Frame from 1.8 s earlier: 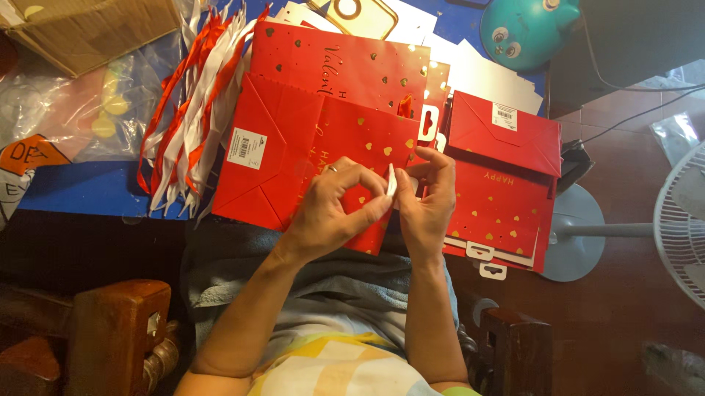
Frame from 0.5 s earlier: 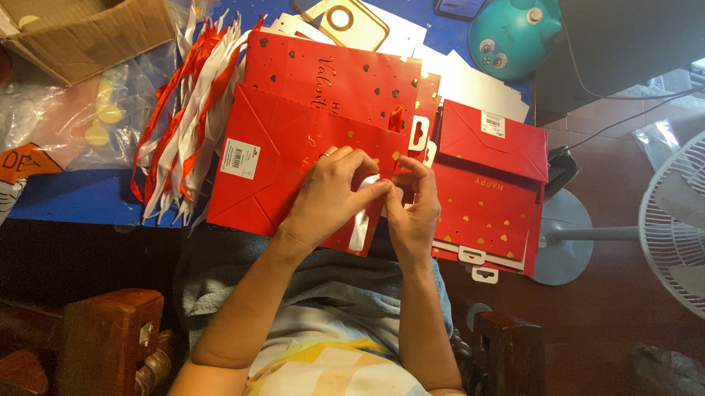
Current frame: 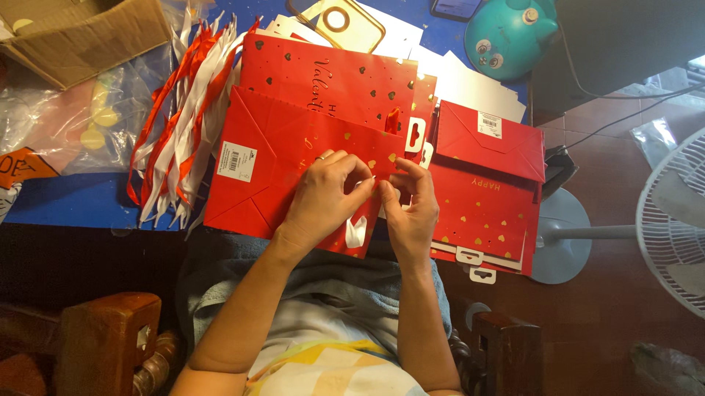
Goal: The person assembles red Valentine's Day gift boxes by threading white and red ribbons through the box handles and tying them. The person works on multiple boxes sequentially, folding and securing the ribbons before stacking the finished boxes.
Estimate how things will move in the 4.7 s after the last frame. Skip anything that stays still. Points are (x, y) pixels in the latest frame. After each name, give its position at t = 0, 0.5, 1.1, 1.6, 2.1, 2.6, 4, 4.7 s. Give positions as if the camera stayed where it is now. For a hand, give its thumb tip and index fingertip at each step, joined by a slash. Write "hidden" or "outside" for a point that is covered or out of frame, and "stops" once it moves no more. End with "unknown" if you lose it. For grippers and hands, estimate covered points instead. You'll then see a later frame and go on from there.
white ribbon: (356, 225) (349, 227) (345, 230) (334, 230) (324, 231) (327, 229) (338, 221) (327, 228)
left hand: (370, 182)/(362, 181) (370, 184)/(361, 171) (365, 176)/(359, 175) (360, 175)/(355, 175) (354, 174)/(349, 174) (359, 175)/(356, 175) (357, 175)/(353, 177) (349, 148)/(344, 149)
right hand: (382, 184)/(398, 163) (383, 182)/(395, 163) (386, 181)/(387, 167) (384, 198)/(380, 167) (365, 181)/(365, 173) (372, 185)/(375, 175) (380, 190)/(376, 183) (386, 188)/(392, 169)

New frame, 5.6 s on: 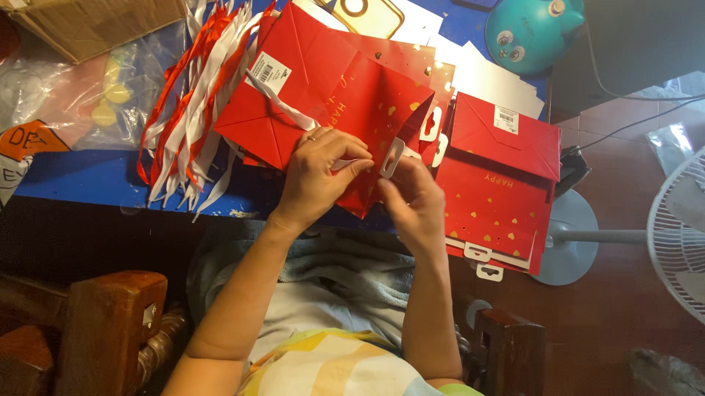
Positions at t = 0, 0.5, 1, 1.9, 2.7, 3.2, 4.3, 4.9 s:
white ribbon: (295, 114) (298, 118) (302, 122) (304, 125) (302, 130) (298, 139) (362, 160) (371, 147)
left hand: (372, 166)/(362, 159) (377, 183)/(361, 161) (367, 179)/(355, 167) (370, 171)/(357, 171) (372, 174)/(361, 175) (377, 177)/(364, 174) (359, 170)/(357, 164) (347, 159)/(344, 116)
right hand: (382, 182)/(384, 158) (374, 180)/(378, 169) stops

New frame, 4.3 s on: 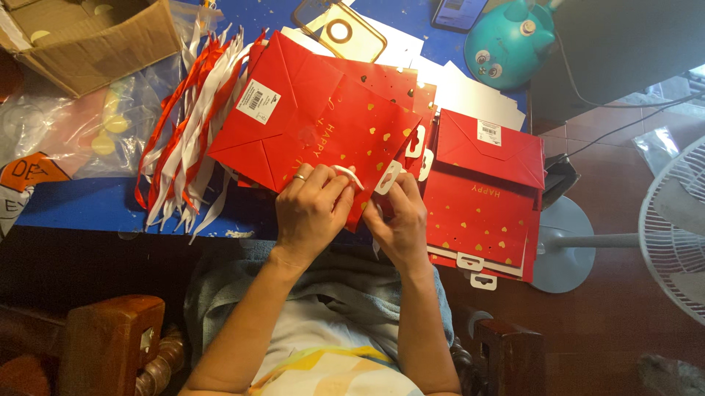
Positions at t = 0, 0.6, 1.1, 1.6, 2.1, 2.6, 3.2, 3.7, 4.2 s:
white ribbon: (352, 176) (361, 163) (362, 171) (359, 172) (367, 177) (364, 177) (360, 179) (360, 183) (357, 184)
left hand: (351, 186)/(348, 180) (338, 176)/(332, 136) (364, 196)/(355, 185) (359, 189)/(353, 182) (362, 189)/(354, 181) (359, 188)/(355, 179) (356, 187)/(350, 178) (360, 192)/(353, 185) (360, 189)/(348, 187)

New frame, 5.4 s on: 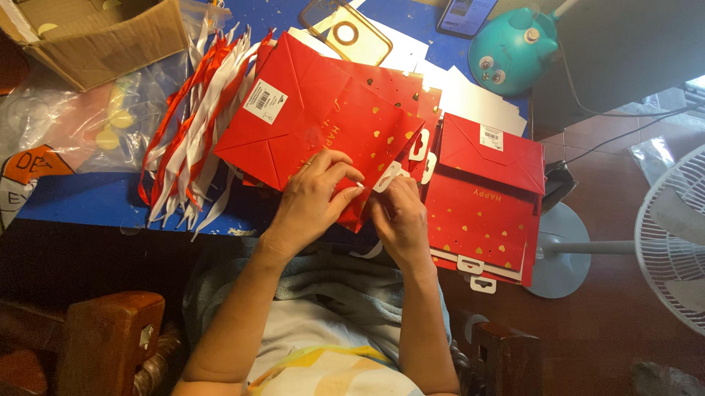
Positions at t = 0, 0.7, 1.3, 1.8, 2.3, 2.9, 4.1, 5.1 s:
red gift bag with gold hearts and barcode: (319, 130) (321, 129) (319, 130) (319, 130) (316, 131) (293, 127) (339, 135) (332, 129)
white ribbon: (372, 249) (374, 250) (376, 249) (375, 249) (396, 220) (312, 160) hidden hidden
left hand: (360, 191)/(356, 176) (364, 197)/(359, 189) (360, 194)/(360, 183) (364, 194)/(363, 187) (370, 189)/(364, 180) (319, 233)/(335, 219) (324, 180)/(280, 124) (210, 196)/(217, 187)
right hand: (373, 200)/(375, 191) (373, 204)/(375, 190) (376, 201)/(372, 191) (377, 206)/(375, 188) (406, 206)/(405, 191) (330, 141)/(310, 111) (349, 131)/(349, 132) (278, 204)/(270, 197)

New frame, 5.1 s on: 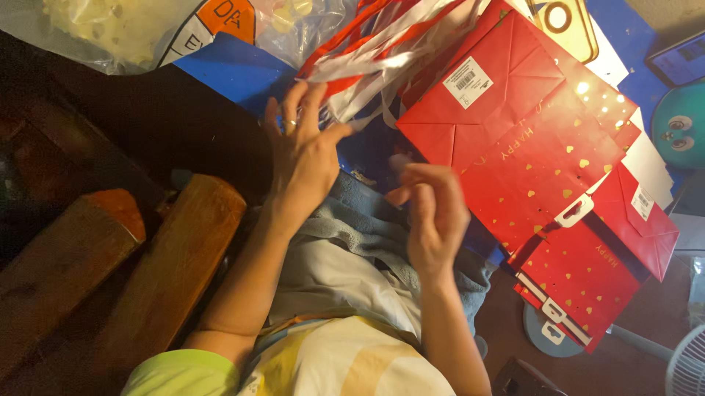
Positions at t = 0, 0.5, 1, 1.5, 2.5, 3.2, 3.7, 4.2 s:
red gift bag with gold hearts and barcode: (510, 132) (510, 132) (510, 132) (510, 132) (525, 127) (587, 99) (597, 90) (637, 85)
left hand: (337, 135)/(346, 129) (316, 162)/(337, 159) (322, 177)/(342, 167) (483, 220)/(503, 197) (542, 185)/(548, 178) outside outside outside
right hand: (422, 185)/(411, 171) (355, 220)/(346, 180) (352, 221)/(334, 188) (484, 250)/(491, 230) (522, 220)/(524, 206) (508, 134)/(498, 133) (504, 85)/(493, 83) (609, 112)/(599, 97)

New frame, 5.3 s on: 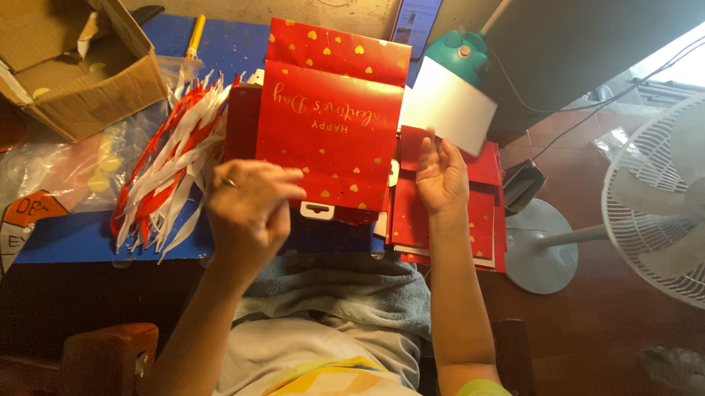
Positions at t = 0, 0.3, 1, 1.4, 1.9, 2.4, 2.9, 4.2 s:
red gift bag with gold hearts and barcode: (333, 116) (333, 116) (320, 142) (321, 159) (381, 175) (443, 192) (446, 193) (447, 184)
white cardboard insert: (449, 105) (434, 115) stops
red Valentine's gift bag with red ribbon handle: (245, 132) (245, 132) (245, 132) (245, 132) (245, 132) (245, 132) (301, 146) (284, 155)
left hand: (281, 189)/(296, 194) (266, 78)/(263, 52) (281, 100)/(262, 40) (274, 125)/(265, 97) (327, 154)/(326, 124) (418, 210)/(429, 175) (348, 160)/(348, 135) (341, 177)/(330, 181)
right hand: (445, 135)/(440, 129) (432, 122)/(422, 109) (388, 109)/(390, 72) (397, 125)/(389, 108) (448, 163)/(450, 140) (453, 182)/(466, 163) (434, 182)/(444, 163) (362, 182)/(364, 163)

